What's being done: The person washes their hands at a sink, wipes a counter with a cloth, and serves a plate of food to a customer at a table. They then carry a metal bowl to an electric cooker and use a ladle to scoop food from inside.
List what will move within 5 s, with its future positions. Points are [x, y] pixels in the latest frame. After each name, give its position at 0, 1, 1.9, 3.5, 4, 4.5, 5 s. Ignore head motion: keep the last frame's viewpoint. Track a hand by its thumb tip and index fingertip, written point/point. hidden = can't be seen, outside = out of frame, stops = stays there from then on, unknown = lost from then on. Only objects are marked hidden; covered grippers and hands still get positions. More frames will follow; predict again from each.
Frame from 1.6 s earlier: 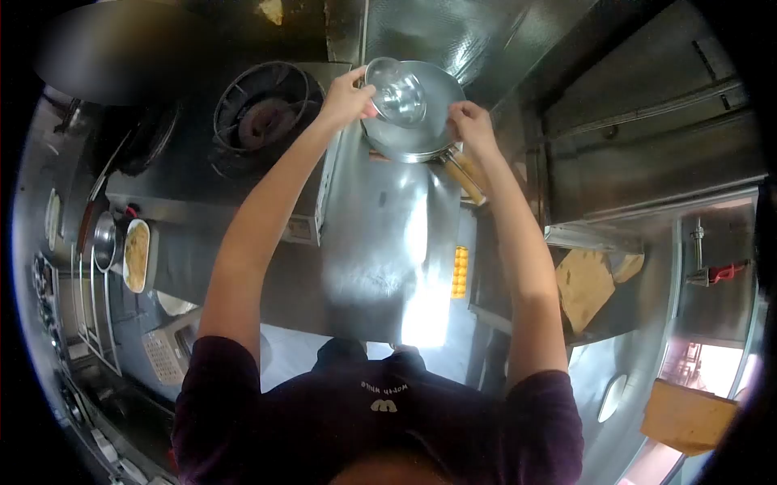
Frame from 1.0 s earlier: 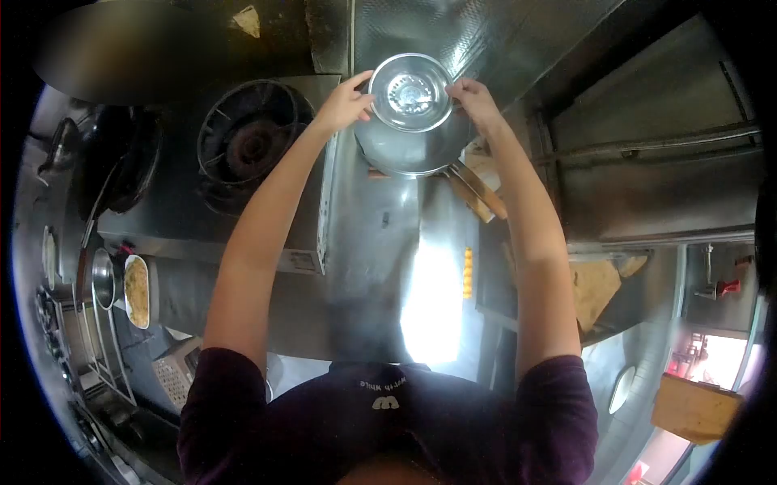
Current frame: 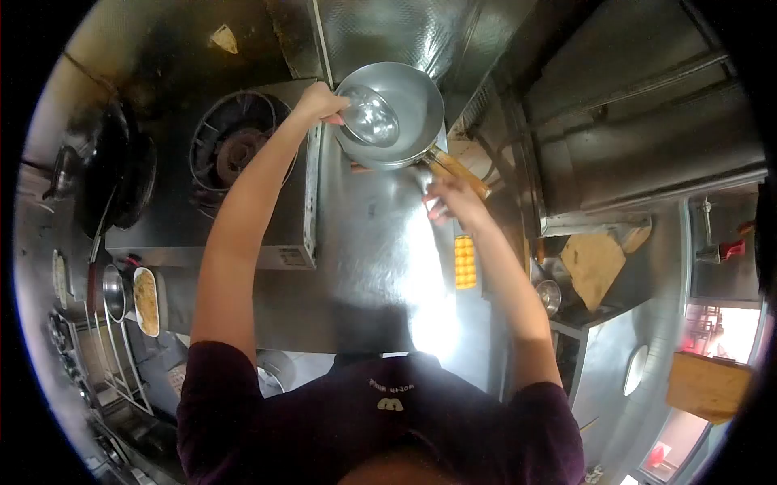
stainless steel bowl: [368, 116] [420, 255] [250, 358] [286, 442] [214, 403] [166, 354] [232, 396]
white plate of fried noodles: [146, 301] [146, 301] [146, 301] [258, 363] [233, 408] [228, 417] [320, 461]
left hand: [344, 104]/[338, 110] [370, 259]/[361, 256] [153, 340]/[156, 337] [202, 359]/[215, 347] [178, 366]/[206, 368] [206, 364]/[238, 378] [288, 415]/[318, 422]
right hand: [434, 186]/[431, 189] [467, 286]/[479, 252] [267, 362]/[271, 366] [293, 455]/[292, 456] [211, 414]/[210, 415] [165, 366]/[165, 369] [225, 404]/[225, 406]

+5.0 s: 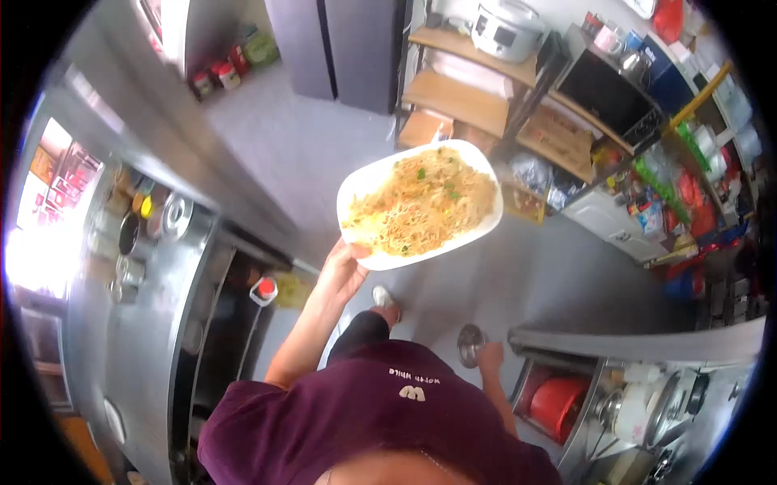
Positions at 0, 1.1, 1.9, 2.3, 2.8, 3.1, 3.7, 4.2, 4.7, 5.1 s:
stainless steel bowl: [470, 346] [330, 114] [212, 105] [144, 128] [112, 146] [99, 154] [96, 158] [67, 180] stops
white plate of fried noodles: [420, 204] [194, 109] [94, 158] [73, 198] [58, 197] [53, 209] [42, 217] [40, 214] [37, 210] [38, 201]
left hand: [364, 251]/[370, 221] [194, 136]/[184, 137] [97, 168]/[97, 172] [77, 205]/[77, 209] [59, 202]/[60, 205] [54, 212]/[54, 215] [42, 222]/[42, 223] [40, 219]/[40, 220] [36, 215]/[37, 216] [36, 206]/[37, 206]
right hand: [481, 350]/[486, 350] [339, 107]/[342, 107] [211, 97]/[214, 95] [146, 118]/[148, 117] [140, 124]/[143, 120] [99, 148]/[100, 146] [96, 158]/[98, 155] [66, 175]/[68, 173] stops

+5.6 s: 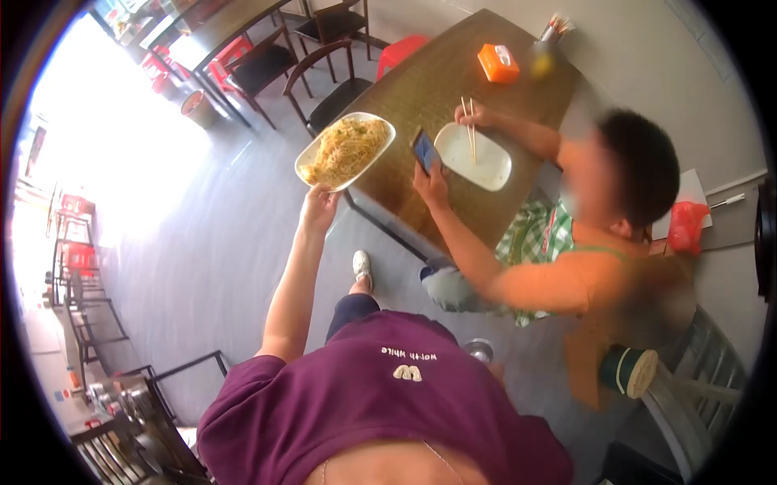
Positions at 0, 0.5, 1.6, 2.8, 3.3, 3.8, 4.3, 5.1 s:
stainless steel bowl: [478, 352] hidden [307, 288] [279, 263] [283, 259] [295, 263] [303, 278] [316, 283]
white plate of fried noodles: [345, 152] [404, 111] [411, 125] stops
wooden chair with dark padded seat: [334, 97] [334, 97] [344, 115] [296, 135] [296, 135] [294, 136] [291, 129] [291, 129]
left hand: [326, 190]/[328, 180] [391, 125]/[387, 119] [294, 81]/[289, 82] [239, 96]/[235, 102] [235, 99]/[227, 102] [228, 102]/[220, 105] [296, 91]/[292, 88] [382, 42]/[382, 43]
right hand: [483, 369]/[485, 372] [464, 275]/[463, 274] [303, 296]/[302, 308] [274, 271]/[276, 281] [275, 269]/[276, 278] [285, 275]/[286, 282] [293, 286]/[291, 291] [300, 278]/[296, 285]

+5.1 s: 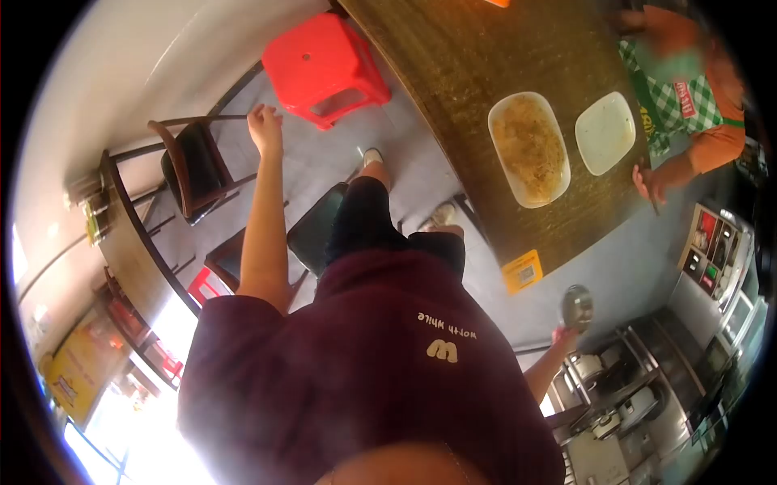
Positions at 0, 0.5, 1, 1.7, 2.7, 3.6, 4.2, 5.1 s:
stainless steel bowl: [577, 309] [628, 250] [600, 239] [593, 224] [590, 224] [586, 219] [588, 220] [584, 214]
left hand: [272, 107]/[267, 105] [357, 97]/[354, 89] [349, 166]/[348, 158] [342, 166]/[344, 161] [351, 169]/[352, 166] [347, 173]/[349, 170] [342, 168]/[345, 165] [319, 166]/[321, 161]
right hand: [571, 324]/[569, 325] [606, 264]/[608, 255] [580, 253]/[581, 246] [577, 244]/[578, 239] stops

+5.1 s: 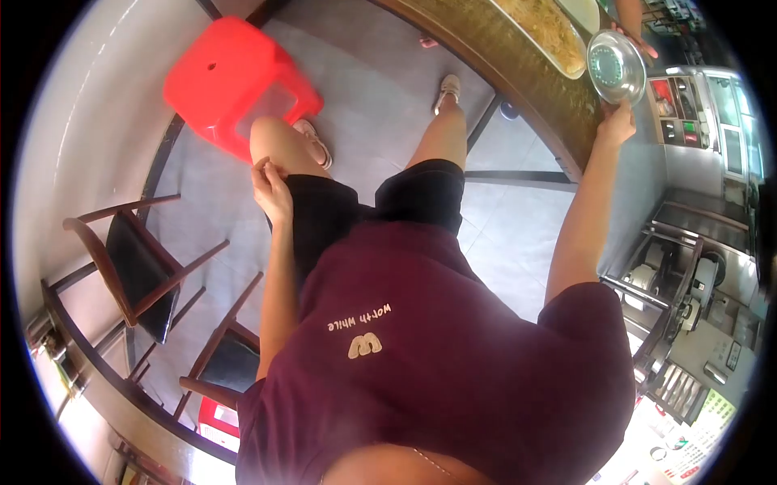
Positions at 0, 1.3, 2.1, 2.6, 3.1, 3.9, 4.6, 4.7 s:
stainless steel bowl: [616, 68] [623, 70] [645, 37] outside [693, 321] [698, 292] [706, 281] [709, 271]
left hand: [269, 163]/[270, 158] [277, 157]/[277, 154] [294, 140]/[271, 126] [303, 126]/[285, 104] [662, 271]/[644, 268] [701, 273]/[695, 279] [712, 271]/[706, 274] [714, 261]/[709, 264]
right hand: [624, 98]/[620, 96] [631, 101]/[624, 101] [658, 77]/[650, 72] outside [685, 356]/[681, 356] [697, 314]/[694, 315] [697, 319]/[695, 319] [705, 309]/[703, 310]

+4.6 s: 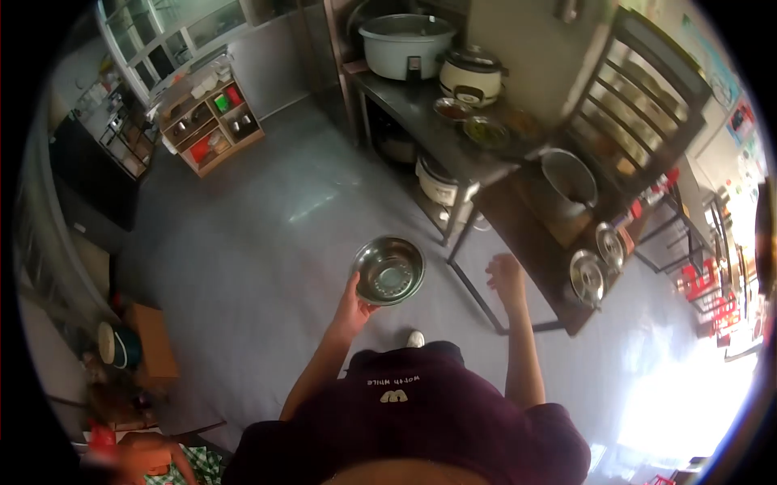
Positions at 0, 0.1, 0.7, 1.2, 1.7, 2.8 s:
stainless steel bowl: [388, 270] [364, 237] [319, 84] [334, 45] [349, 21] [350, 24]
long metal ladle: hidden hidden [409, 13] [409, 17] [390, 1] [389, 8]
left hand: [354, 273]/[372, 271] [332, 244]/[348, 239] [300, 86]/[310, 87] [331, 49]/[325, 45] [331, 16]/[339, 19] [332, 18]/[340, 21]
right hand: [491, 266]/[492, 262] [464, 209]/[467, 201] [415, 42]/[425, 44] [422, 13]/[424, 17] [406, 18]/[402, 15] [410, 4]/[411, 8]

